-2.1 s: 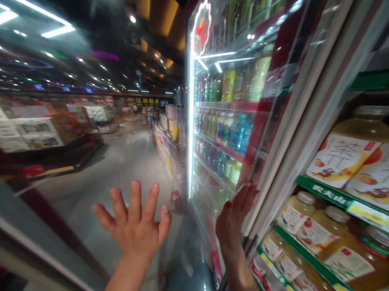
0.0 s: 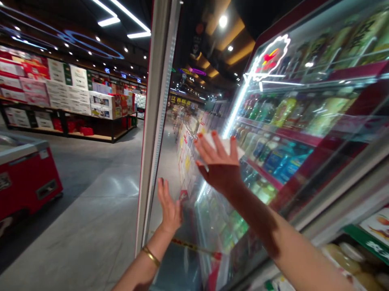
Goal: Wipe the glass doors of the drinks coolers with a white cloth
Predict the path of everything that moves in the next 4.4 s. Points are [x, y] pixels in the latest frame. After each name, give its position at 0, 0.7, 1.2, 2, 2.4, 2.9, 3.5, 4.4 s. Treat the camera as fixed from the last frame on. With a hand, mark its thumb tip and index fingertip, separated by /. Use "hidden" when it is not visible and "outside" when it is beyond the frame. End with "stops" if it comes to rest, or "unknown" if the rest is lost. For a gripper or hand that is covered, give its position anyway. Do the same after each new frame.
white cloth: [221, 149] [190, 157] [209, 165] [215, 142] [211, 155] [182, 164] [206, 174] [246, 170]
glass cooler door: [225, 158] [227, 158] [228, 152] [240, 159] [234, 161] [224, 160] [222, 159] [229, 158]
left hand: [178, 202]/[166, 184] [210, 172]/[204, 151] [221, 178]/[223, 160] [223, 156]/[230, 136] [224, 164]/[230, 147] [195, 171]/[185, 155] [211, 183]/[214, 166] [251, 187]/[270, 173]
right hand: [202, 165]/[196, 146] [238, 192]/[248, 180] [251, 198]/[268, 190] [251, 196]/[268, 186] [255, 199]/[273, 188] [252, 198]/[271, 188] [255, 200]/[275, 190] [243, 223]/[265, 221]

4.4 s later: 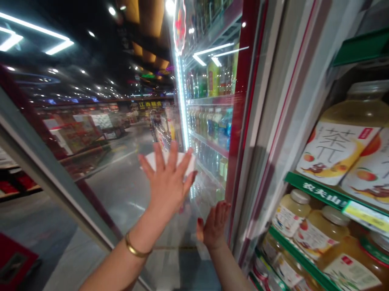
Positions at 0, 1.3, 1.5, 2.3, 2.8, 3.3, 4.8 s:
white cloth: [168, 164] [83, 173] [142, 202] [77, 204] [100, 182] [165, 191] [165, 232]
glass cooler door: [152, 158] [138, 160] [142, 166] [136, 169] [135, 169] [148, 167] [152, 171]
left hand: [189, 177]/[188, 158] [125, 178]/[84, 159] [158, 197]/[145, 180] [115, 202]/[67, 193] [134, 188]/[93, 169] [179, 194]/[171, 174] [187, 227]/[188, 211]
right hand: [201, 215]/[211, 208] [197, 211]/[205, 201] [183, 202]/[179, 189] [179, 209]/[183, 191] [189, 210]/[188, 192] [204, 210]/[216, 194] [205, 227]/[209, 205]

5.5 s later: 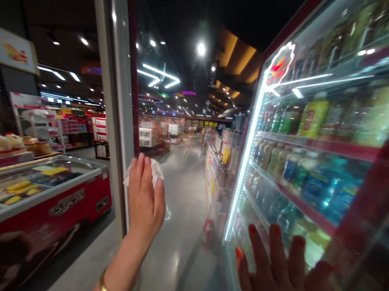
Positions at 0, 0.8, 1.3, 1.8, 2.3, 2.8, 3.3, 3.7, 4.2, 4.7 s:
white cloth: [144, 173] [194, 213] [201, 177] [224, 172] [226, 172] [221, 165] [231, 182] [216, 171] [212, 178] [199, 204]
glass cooler door: [222, 174] [229, 183] [247, 171] [266, 170] [272, 170] [260, 166] [254, 166] [247, 166] [239, 172] [231, 175]
left hand: [163, 184]/[150, 162] [212, 230]/[211, 209] [217, 186]/[206, 168] [232, 178]/[225, 164] [234, 181]/[228, 166] [228, 176]/[220, 161] [243, 199]/[235, 177] [225, 181]/[214, 163] [224, 193]/[217, 172] [208, 212]/[198, 190]
right hand: [244, 248]/[252, 232] [238, 228]/[248, 206] [262, 213]/[261, 189] [271, 209]/[270, 183] [272, 205]/[273, 184] [266, 205]/[268, 185] [263, 210]/[264, 189] [262, 214]/[257, 194] [253, 215]/[255, 196] [250, 222]/[253, 200]

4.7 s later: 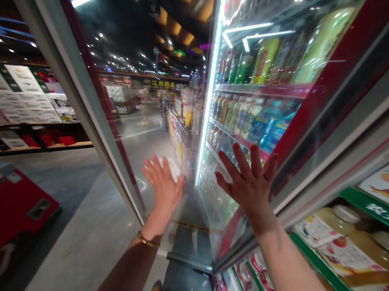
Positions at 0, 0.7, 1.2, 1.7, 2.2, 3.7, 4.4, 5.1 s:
white cloth: [167, 171] [149, 210] [129, 194] [115, 228] [93, 209] [207, 148] [256, 192] [119, 288]
glass cooler door: [194, 133] [183, 140] [175, 140] [173, 156] [175, 155] [204, 165] [196, 170] [178, 168]
left hand: [177, 174]/[162, 157] [162, 206]/[150, 192] [146, 198]/[109, 195] [139, 221]/[91, 220] [124, 207]/[62, 209] [222, 166]/[234, 133] [257, 206]/[282, 192] [142, 254]/[114, 272]
right hand: [215, 170]/[218, 151] [223, 177]/[224, 158] [221, 195]/[226, 188] [222, 205]/[230, 195] [218, 202]/[223, 193] [243, 232]/[272, 220] [257, 246]/[291, 226] [197, 224]/[200, 216]

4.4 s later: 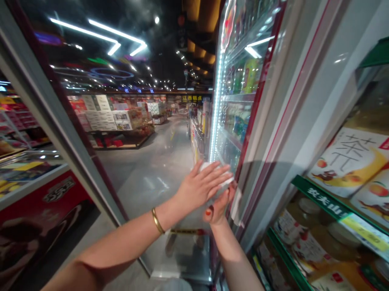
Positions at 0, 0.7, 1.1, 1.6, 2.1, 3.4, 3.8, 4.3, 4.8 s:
white cloth: [215, 173] [123, 202] [145, 195] [144, 195] [154, 194] [150, 156] [154, 157] [178, 158] [186, 166]
left hand: [218, 185]/[232, 172] [139, 198]/[122, 187] [157, 197]/[149, 184] [155, 195]/[146, 183] [163, 195]/[155, 181] [162, 165]/[150, 149] [166, 164]/[152, 148] [186, 166]/[185, 149] [193, 172]/[192, 154]
right hand: [209, 210]/[228, 193] [173, 189]/[169, 176] [175, 187]/[171, 175] [177, 183]/[173, 171] [178, 179]/[174, 166] [179, 178]/[175, 165] [197, 173]/[198, 160] [199, 174]/[196, 159] [205, 180]/[205, 164]

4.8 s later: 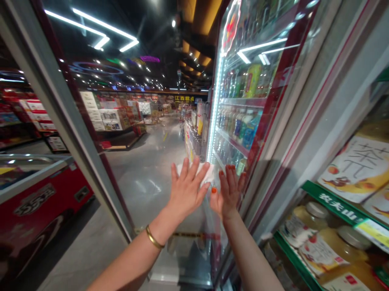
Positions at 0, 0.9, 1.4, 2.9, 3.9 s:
white cloth: [196, 173] [211, 201] [230, 192] [227, 150] [156, 154]
glass cooler door: [176, 150] [170, 147] [168, 144] stops
left hand: [202, 179]/[203, 161] [172, 176]/[166, 158] [163, 173]/[163, 160] [164, 170]/[160, 157] [146, 184]/[130, 170]
right hand: [215, 187]/[217, 171] [193, 199]/[189, 185] [210, 190]/[214, 175] [197, 161]/[205, 144] [143, 172]/[134, 159]

